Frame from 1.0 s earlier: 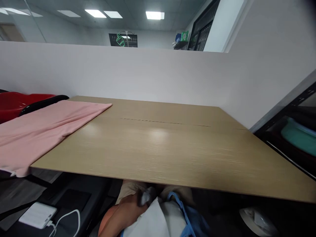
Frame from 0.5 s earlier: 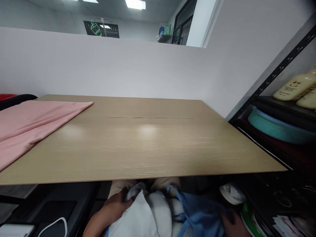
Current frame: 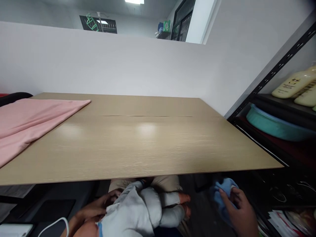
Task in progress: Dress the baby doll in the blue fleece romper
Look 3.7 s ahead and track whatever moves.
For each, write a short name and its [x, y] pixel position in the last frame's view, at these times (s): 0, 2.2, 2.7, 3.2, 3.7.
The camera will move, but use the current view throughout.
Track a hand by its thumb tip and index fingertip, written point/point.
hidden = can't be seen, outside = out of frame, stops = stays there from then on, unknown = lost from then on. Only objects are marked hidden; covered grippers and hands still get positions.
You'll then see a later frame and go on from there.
baby doll in white clothes: [129, 214] [139, 186] [144, 168] [145, 148] [145, 135]
blue fleece romper: [225, 197] [173, 199] stops
right hand: [220, 190]/[227, 192] [159, 184]/[159, 158] [171, 148]/[167, 142] [169, 148]/[173, 135] [170, 146]/[171, 134]

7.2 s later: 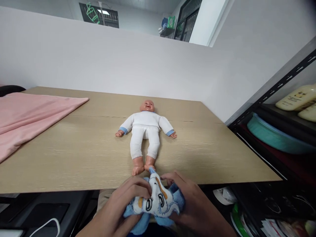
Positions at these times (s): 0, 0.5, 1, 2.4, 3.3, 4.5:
blue fleece romper: [154, 204] [156, 197] [152, 192] [140, 188] [144, 190] [144, 185]
left hand: [142, 209]/[151, 205] [146, 198]/[148, 171] [140, 180]/[146, 181] [137, 166]/[149, 155] [126, 180]/[140, 170] [131, 171]/[134, 170]
right hand: [161, 215]/[159, 185] [163, 194]/[164, 181] [157, 196]/[144, 159] [152, 182]/[134, 169] [144, 177]/[131, 165] [145, 170]/[143, 164]

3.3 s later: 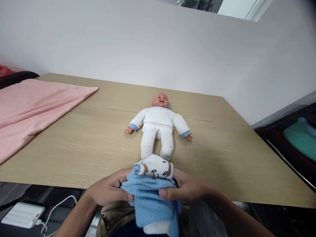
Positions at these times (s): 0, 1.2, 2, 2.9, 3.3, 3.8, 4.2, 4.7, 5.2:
blue fleece romper: [154, 197] [153, 190] [154, 165] [167, 174] [165, 174] [167, 176] [167, 172] [170, 169] [169, 181]
left hand: [138, 200]/[153, 183] [141, 176]/[143, 173] [136, 160]/[142, 149] [164, 172]/[167, 151] [162, 177]/[166, 161] [165, 166]/[168, 163] [163, 167]/[165, 165] [172, 178]/[165, 170] [164, 179]/[169, 167]
right hand: [160, 202]/[142, 177] [157, 178]/[154, 170] [152, 169]/[153, 162] [174, 164]/[174, 163] [175, 182]/[183, 176] [178, 198]/[171, 187] [179, 168]/[166, 172] [177, 174]/[174, 159] [172, 193]/[177, 175]

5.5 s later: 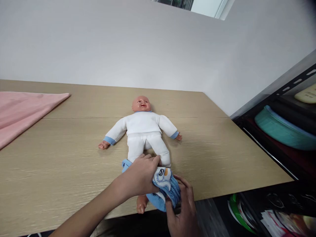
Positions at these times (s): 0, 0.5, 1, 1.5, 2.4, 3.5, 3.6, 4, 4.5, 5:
baby doll in white clothes: [144, 134] [144, 134] [144, 134] [144, 134] [144, 134] [146, 131] [147, 132] [147, 132] [147, 132] [149, 130]
blue fleece romper: [163, 188] [161, 177] [161, 171] [158, 168] [148, 154] [148, 146] [149, 147] stops
left hand: [158, 189]/[160, 169] [160, 175]/[163, 163] [162, 180]/[162, 173] [167, 168]/[165, 160] [130, 140]/[128, 141] [127, 133]/[129, 131] unknown
right hand: [171, 197]/[171, 183] [167, 183]/[170, 172] [174, 173]/[171, 165] [175, 162]/[167, 155] [159, 137]/[160, 138] [164, 129]/[158, 129] [163, 131]/[158, 129] [158, 133]/[161, 132] [162, 133]/[164, 137] [167, 129]/[163, 129]

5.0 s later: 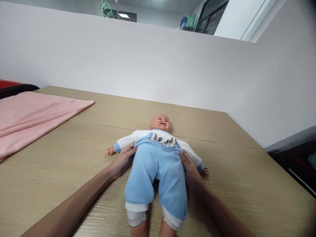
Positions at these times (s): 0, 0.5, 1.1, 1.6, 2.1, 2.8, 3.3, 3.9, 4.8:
baby doll in white clothes: [159, 150] [162, 154] [159, 152] [159, 152] [159, 152] [160, 155] [155, 153] stops
blue fleece romper: [158, 170] [164, 173] [160, 175] [160, 175] [159, 172] [157, 174] [152, 173] [148, 173] [154, 173]
left hand: [142, 147]/[146, 144] [141, 146]/[147, 147] [136, 140]/[137, 146] [138, 142]/[138, 145] [138, 140]/[138, 144] [136, 141]/[137, 143] [131, 147]/[132, 145] [120, 137]/[121, 139] unknown
right hand: [180, 152]/[175, 150] [185, 151]/[184, 153] [187, 153]/[187, 154] [179, 153]/[183, 153] [177, 139]/[179, 142] [133, 141]/[125, 139] [142, 128]/[132, 124] [141, 132]/[133, 133] [142, 134]/[146, 133]

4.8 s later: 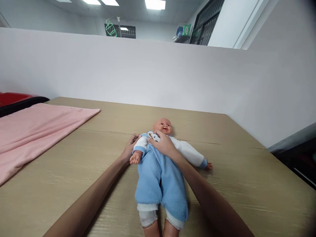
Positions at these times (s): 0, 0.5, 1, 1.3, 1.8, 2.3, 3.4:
blue fleece romper: [160, 175] [163, 174] [167, 175] [166, 174] [166, 174] [165, 176] [166, 176]
right hand: [148, 139]/[151, 138] [154, 133]/[155, 132] [158, 135]/[160, 136] [161, 135]/[166, 138] [180, 148]/[182, 141] [198, 163]/[196, 150] [188, 145]/[194, 139]

